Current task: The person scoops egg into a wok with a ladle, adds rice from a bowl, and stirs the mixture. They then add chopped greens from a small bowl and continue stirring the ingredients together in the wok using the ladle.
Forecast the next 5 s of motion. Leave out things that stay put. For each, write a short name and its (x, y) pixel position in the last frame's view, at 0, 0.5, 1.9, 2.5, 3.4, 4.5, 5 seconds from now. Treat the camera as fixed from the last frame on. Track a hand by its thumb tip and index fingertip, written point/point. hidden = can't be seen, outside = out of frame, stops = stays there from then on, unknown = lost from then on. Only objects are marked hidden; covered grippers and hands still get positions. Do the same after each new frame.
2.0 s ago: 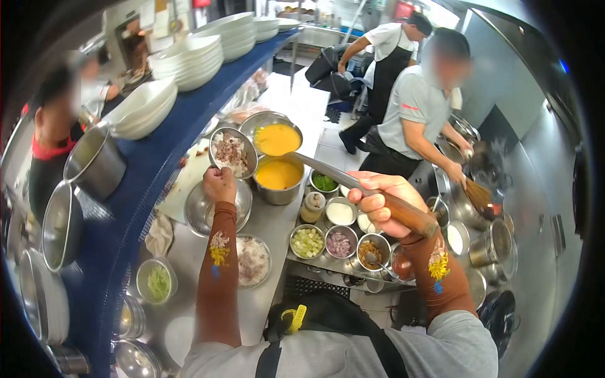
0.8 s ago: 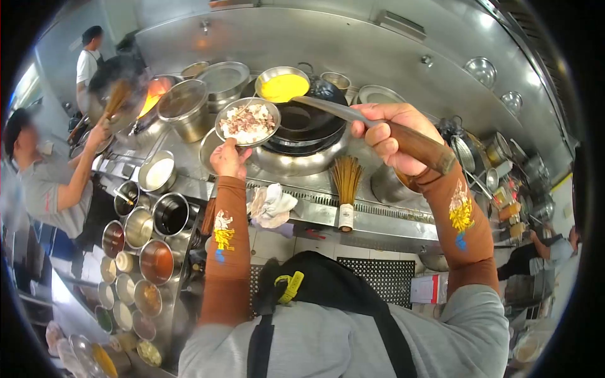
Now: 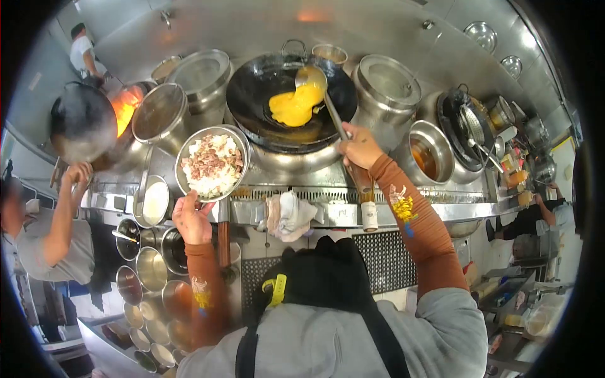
long metal ladle with wooden handle: (333, 113) (318, 123) (331, 133) (334, 135) (330, 138) (352, 110) (327, 117)
steel bowl for rice and meat: (213, 163) (211, 189) (246, 257) (240, 248) (231, 266) (245, 241) (244, 242)
left hand: (191, 191)/(192, 198) (195, 213)/(195, 222) (239, 296)/(238, 293) (230, 285)/(229, 285) (226, 295)/(229, 298) (234, 277)/(233, 274) (233, 279)/(231, 277)
right hand: (341, 144)/(343, 120) (346, 186)/(343, 159) (351, 185)/(351, 164) (364, 193)/(357, 168) (373, 182)/(363, 156) (370, 160)/(365, 136) (345, 156)/(342, 135)

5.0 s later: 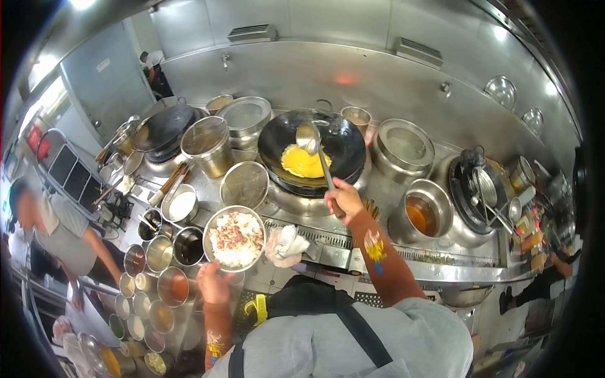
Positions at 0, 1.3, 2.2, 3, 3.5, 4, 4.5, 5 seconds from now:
long metal ladle with wooden handle: (322, 163) (337, 158) (326, 168) (318, 162) (349, 153) (346, 170) (345, 157) (334, 154)
steel bowl for rice and meat: (234, 238) (244, 247) (242, 249) (249, 244) (245, 251) (248, 245) (245, 241) (252, 235)
left hand: (216, 261)/(216, 261) (224, 267)/(227, 269) (221, 271)/(222, 272) (224, 262)/(224, 265) (222, 269)/(223, 271) (225, 263)/(227, 264) (223, 264)/(224, 265) (229, 256)/(229, 258)
right hand: (331, 195)/(336, 181) (342, 194)/(348, 178) (357, 206)/(355, 190) (339, 199)/(339, 183) (351, 192)/(355, 175) (365, 196)/(361, 185) (350, 191)/(348, 176) (343, 197)/(343, 179)

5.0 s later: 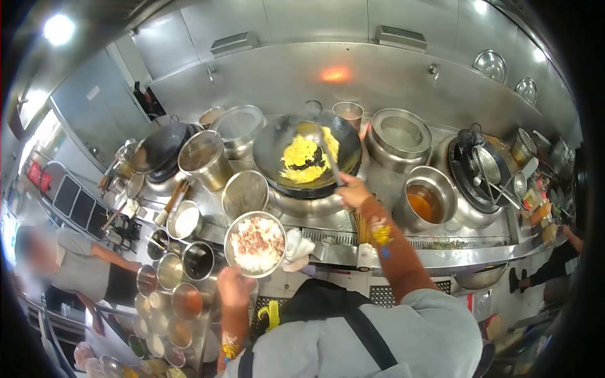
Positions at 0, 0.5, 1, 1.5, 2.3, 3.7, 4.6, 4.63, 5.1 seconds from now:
long metal ladle with wooden handle: (327, 154) (308, 165) (309, 171) (306, 167) (321, 159) (324, 164) (351, 134) (341, 132) (308, 194)
steel bowl for rice and meat: (255, 244) (259, 248) (256, 251) (260, 253) (259, 259) (245, 200) (281, 123) (274, 119) (230, 226)
left hand: (235, 267)/(236, 269) (241, 272)/(243, 271) (237, 275)/(243, 273) (241, 279)/(244, 274) (244, 286)/(244, 289) (223, 223)/(223, 227) (271, 129)/(269, 125) (266, 127)/(264, 125) (212, 244)/(214, 247)
right hand: (341, 196)/(339, 177) (332, 208)/(326, 187) (335, 214)/(327, 193) (335, 206)/(332, 185) (338, 195)/(337, 178) (343, 204)/(341, 184) (350, 213)/(354, 183) (345, 209)/(347, 180) (297, 273)/(298, 271)

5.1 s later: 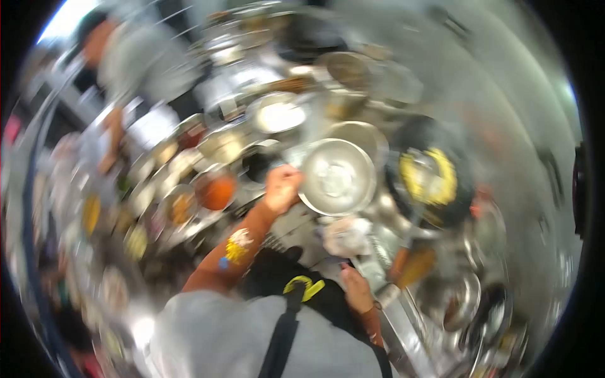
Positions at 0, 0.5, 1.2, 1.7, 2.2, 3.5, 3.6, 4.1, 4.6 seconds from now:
long metal ladle with wooden handle: (414, 217) (414, 217) (430, 225) (442, 230) (468, 211) (553, 220) (533, 195) (432, 201) (439, 209)
steel bowl for rice and meat: (336, 177) (127, 297) (100, 313) stops
steel bowl for rice and meat: (113, 286) (113, 286) (118, 289) (142, 306) (243, 206) (439, 107) (424, 109) (190, 218) (120, 317)
left hand: (302, 175)/(300, 180) (128, 325)/(131, 324) (120, 312)/(121, 311) (141, 329)/(141, 321) (218, 240)/(217, 236) (422, 112)/(421, 112) (404, 113)/(402, 116) (177, 246)/(177, 249) (132, 324)/(135, 324)
right hand: (345, 272)/(345, 268) (337, 290)/(338, 287) (284, 275)/(289, 260) (426, 278)/(441, 257) (444, 248)/(455, 237) (482, 291)/(509, 281) (472, 270)/(499, 256) (417, 247)/(426, 227) (420, 256)/(430, 234)

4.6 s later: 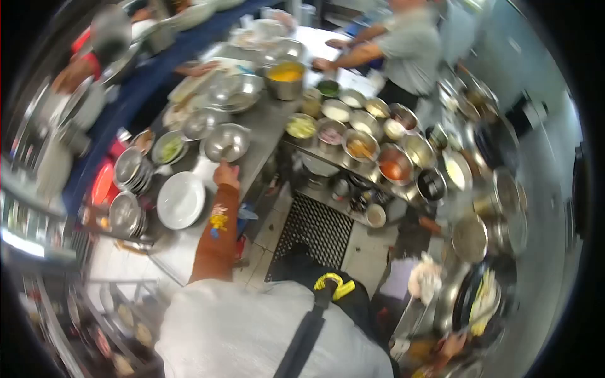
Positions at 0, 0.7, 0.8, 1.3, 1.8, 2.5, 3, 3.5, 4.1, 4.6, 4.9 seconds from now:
long metal ladle with wooden handle: (484, 317) (490, 331) (485, 316) (504, 291) (517, 307) (523, 309) (532, 305) (531, 311) (521, 326) (534, 307) (526, 300)
small steel bowl of chopped greens: (168, 149) (168, 149) (168, 149) (169, 143) (187, 122) (481, 221) (469, 233) stops
white cloth: (425, 279) (425, 279) (425, 279) (425, 279) (425, 279) (425, 279) (425, 279) (428, 286) (480, 285) (471, 288) (451, 285)
left hand: (226, 159)/(226, 161) (224, 133)/(220, 133) (204, 134)/(202, 133) (175, 151)/(173, 151) (190, 136)/(180, 136) (473, 230)/(478, 225) (465, 238)/(468, 237) (428, 289)/(443, 282) (493, 283)/(486, 290) (484, 290)/(482, 294) (460, 289)/(459, 292)
right hand: (452, 334)/(466, 327) (478, 358)/(479, 350) (475, 348)/(475, 341) (533, 325)/(532, 307) (543, 307)/(538, 310) (548, 307)/(545, 312) unknown

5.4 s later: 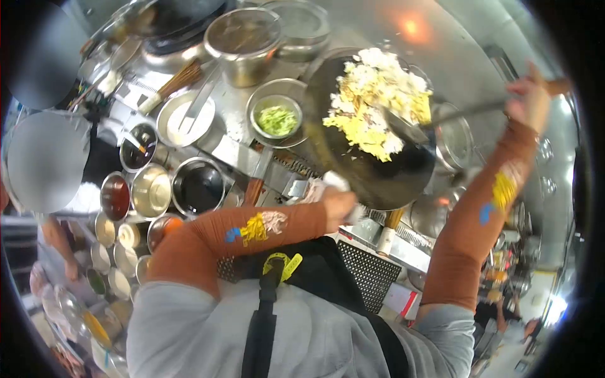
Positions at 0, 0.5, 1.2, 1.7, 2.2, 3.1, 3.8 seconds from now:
long metal ladle with wooden handle: (458, 114) (443, 117) (424, 84) (461, 119) (461, 137) (482, 115) (462, 80)
large black wok: (371, 128) (379, 113) (376, 103) (377, 118) (376, 129) (379, 104) (378, 100)
white cloth: (342, 194) (358, 157) (361, 144) (366, 169) (366, 176) (359, 143) (354, 142)
left hand: (358, 192)/(363, 190) (368, 159)/(369, 161) (372, 136)/(370, 137) (381, 161)/(384, 156) (377, 174)/(382, 174) (369, 141)/(369, 140) (364, 138)/(364, 137)
right hand: (520, 66)/(518, 60) (486, 50)/(486, 61) (444, 47)/(444, 51) (520, 64)/(520, 64) (533, 77)/(524, 75) (542, 61)/(538, 66) (478, 32)/(479, 41)

